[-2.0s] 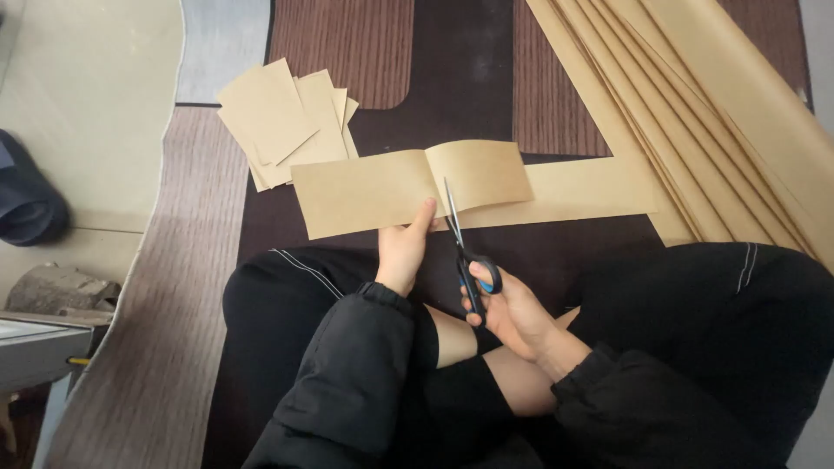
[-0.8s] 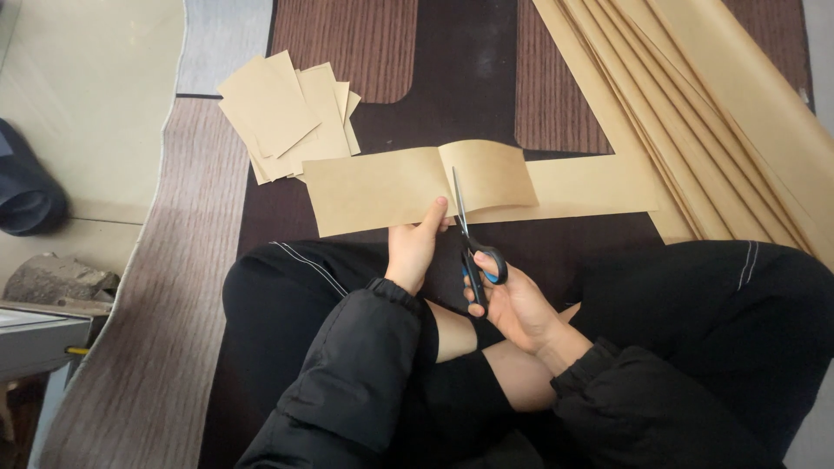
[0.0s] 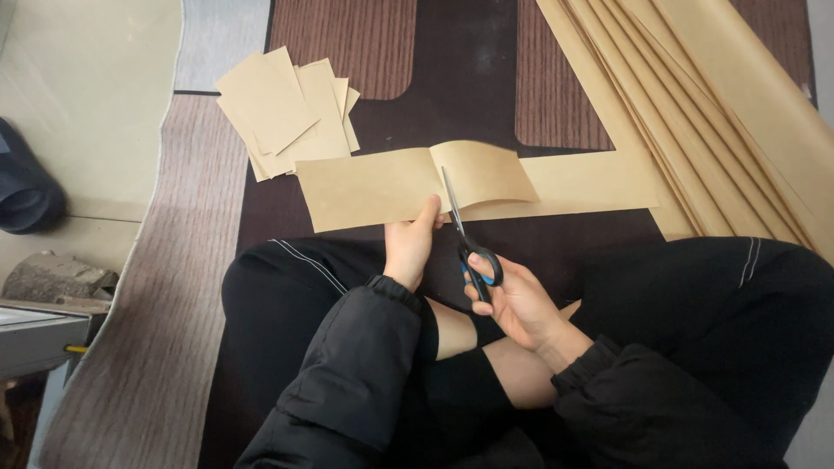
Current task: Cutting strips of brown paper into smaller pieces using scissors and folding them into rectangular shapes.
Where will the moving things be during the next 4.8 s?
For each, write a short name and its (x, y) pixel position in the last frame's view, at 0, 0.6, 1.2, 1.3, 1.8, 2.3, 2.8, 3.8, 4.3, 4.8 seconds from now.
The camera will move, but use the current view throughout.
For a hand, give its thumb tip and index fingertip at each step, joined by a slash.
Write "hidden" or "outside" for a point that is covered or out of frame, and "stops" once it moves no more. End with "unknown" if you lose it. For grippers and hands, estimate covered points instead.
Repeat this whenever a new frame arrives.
scissors with black and blue handles: (463, 241) (465, 244) (469, 242) (474, 238) (488, 235) (489, 233) (490, 232) (571, 196) outside outside
short brown paper strip: (417, 186) (412, 185) (415, 186) (422, 186) (432, 191) (436, 193) (434, 193) (375, 198) (521, 226) (517, 224)
left hand: (436, 199)/(432, 204) (435, 198)/(429, 202) (434, 204)/(429, 207) (441, 206)/(435, 207) (451, 218)/(446, 219) (452, 220)/(443, 216) (454, 223)/(446, 216) (439, 219)/(427, 222) (474, 236)/(473, 234) (476, 230)/(464, 217)
right hand: (468, 255)/(469, 266) (468, 259)/(466, 267) (474, 257)/(467, 263) (477, 252)/(471, 260) (478, 251)/(477, 260) (480, 245)/(480, 256) (478, 247)/(478, 259) (528, 231)/(509, 226) (705, 152)/(720, 132) (673, 175)/(676, 150)

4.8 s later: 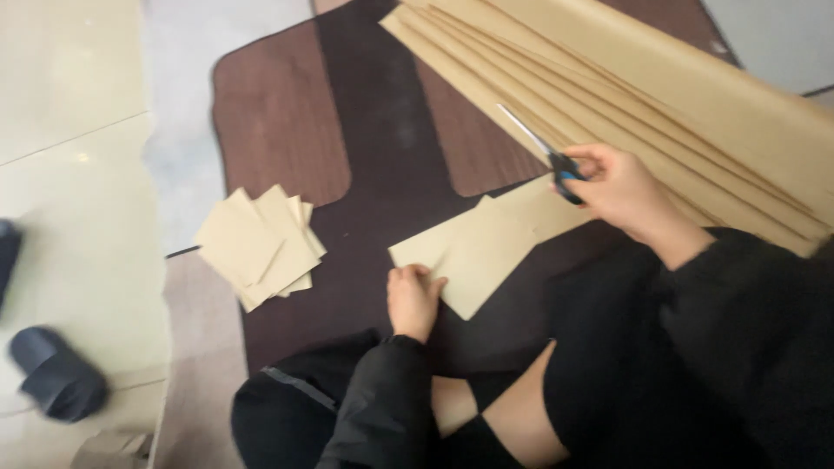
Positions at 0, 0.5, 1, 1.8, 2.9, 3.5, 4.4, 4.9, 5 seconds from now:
scissors with black and blue handles: (553, 156) (551, 169) (549, 173) (560, 202) (533, 264) stops
short brown paper strip: (480, 261) (331, 215) (274, 242) stops
short brown paper strip: (534, 212) (534, 212) (534, 212) (406, 239) (448, 278) (444, 311) (415, 270) (439, 264) (443, 265)
left hand: (440, 284)/(424, 276) (311, 265)/(311, 271) (347, 257)/(343, 250) (394, 290)/(399, 288) (378, 286)/(425, 266) (414, 298)/(416, 276) (397, 287)/(405, 270) (424, 297)/(425, 283) (428, 299)/(429, 284)
right hand: (566, 183)/(563, 158) (562, 195)/(563, 170) (566, 199)/(562, 173) (578, 220)/(572, 206) (476, 252)/(466, 241) (464, 274)/(446, 275) (458, 273)/(473, 286) (458, 222)/(478, 191) (459, 221)/(462, 207)

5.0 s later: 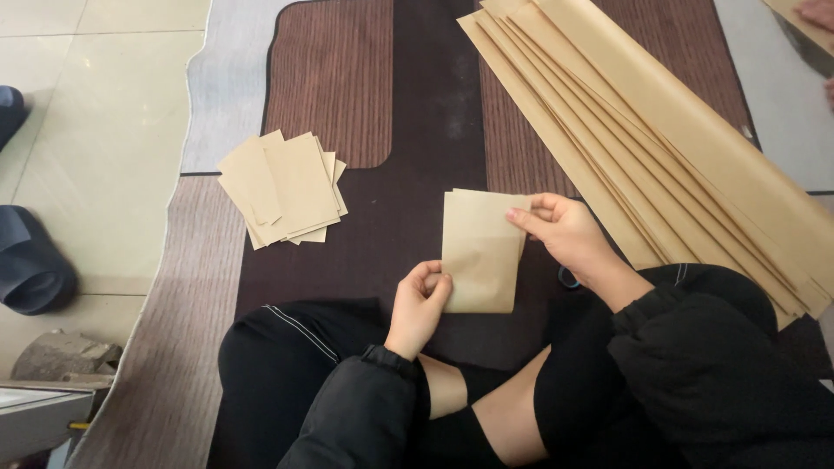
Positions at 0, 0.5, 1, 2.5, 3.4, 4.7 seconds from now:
short brown paper strip: (482, 251) (486, 256) (488, 256) (502, 257) (474, 273) (461, 299)
left hand: (446, 283)/(449, 270) (449, 276)/(451, 272) (450, 274)/(452, 273) (452, 281)/(450, 289) (408, 255)/(408, 252) (449, 276)/(443, 272)
right hand: (511, 215)/(513, 205) (516, 216)/(513, 207) (520, 215)/(513, 209) (548, 199)/(546, 198) (517, 225)/(522, 204) (455, 256)/(454, 261)

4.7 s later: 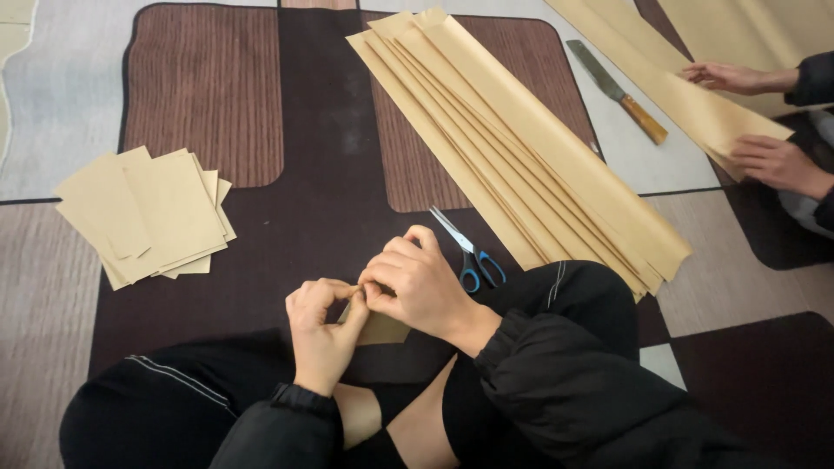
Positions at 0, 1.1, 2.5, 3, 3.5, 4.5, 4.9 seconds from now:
scissors with black and blue handles: (467, 248) (467, 248) (467, 248) (467, 248) (451, 268) (314, 412) (317, 369)
short brown paper strip: (378, 323) (375, 282) (350, 289) (324, 262) (313, 264) (282, 265) (325, 266)
left hand: (361, 300)/(355, 296) (334, 290)/(334, 290) (412, 327)/(410, 309) (314, 278)/(330, 289) (316, 270)/(311, 276) (288, 276)/(287, 271) (336, 281)/(332, 276)
right hand: (369, 279)/(368, 284) (402, 261)/(393, 230) (425, 239)/(414, 239) (452, 219)/(455, 239) (461, 277)/(488, 252) (387, 382)/(375, 373) (400, 343)/(375, 346)

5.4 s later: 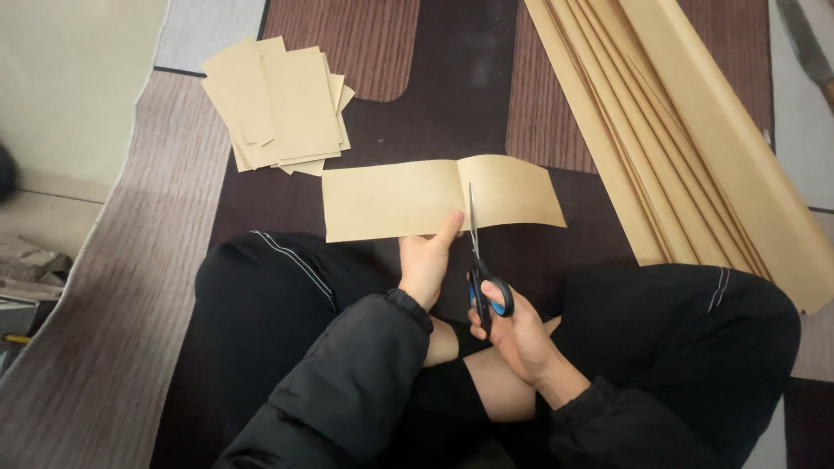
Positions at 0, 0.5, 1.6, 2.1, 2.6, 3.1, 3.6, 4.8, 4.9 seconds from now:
scissors with black and blue handles: (478, 264) (475, 264) (476, 264) (479, 260) (482, 256) (483, 248) (716, 161) (684, 174) (677, 175)
short brown paper strip: (446, 198) (440, 195) (429, 202) (435, 206) (435, 207) (433, 208) (451, 177) (490, 171) (454, 132)
left hand: (461, 215)/(444, 209) (457, 214)/(440, 207) (459, 223)/(439, 217) (460, 229)/(440, 222) (462, 232)/(440, 225) (456, 234)/(436, 226) (441, 246)/(427, 226) (415, 190)/(404, 192) (380, 165)/(372, 174)
right hand: (483, 280)/(484, 293) (479, 283)/(478, 295) (477, 283)/(477, 295) (478, 282)/(474, 289) (479, 276)/(478, 287) (472, 268)/(472, 277) (675, 193)/(655, 184) (613, 222)/(625, 205) (611, 227)/(624, 208)

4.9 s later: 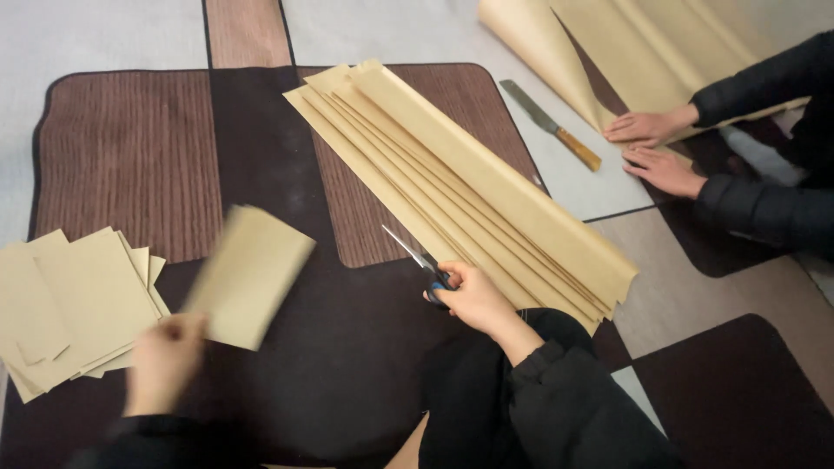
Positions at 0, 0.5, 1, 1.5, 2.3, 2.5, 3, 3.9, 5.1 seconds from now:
scissors with black and blue handles: (429, 264) (415, 271) (424, 294) (416, 310) stops
short brown paper strip: (250, 276) (89, 287) (81, 281) stops
long brown paper strip: (493, 180) (493, 180) (493, 180) (493, 180) (493, 180) (493, 180) (480, 180) (293, 346) (366, 305)
left hand: (198, 322)/(195, 332) (77, 340)/(83, 359) (82, 324)/(35, 331) (270, 379)/(275, 362) (255, 374)/(263, 363) (255, 374)/(261, 364) (258, 372)/(266, 361) (211, 333)/(271, 328) (308, 391)/(301, 343)
right hand: (430, 297)/(436, 274) (431, 296)/(432, 268) (443, 310)/(442, 282) (451, 282)/(444, 270) (492, 226)/(513, 202) (485, 226)/(503, 205) (489, 216)/(508, 219) (353, 338)/(343, 342) (409, 251)/(407, 245)

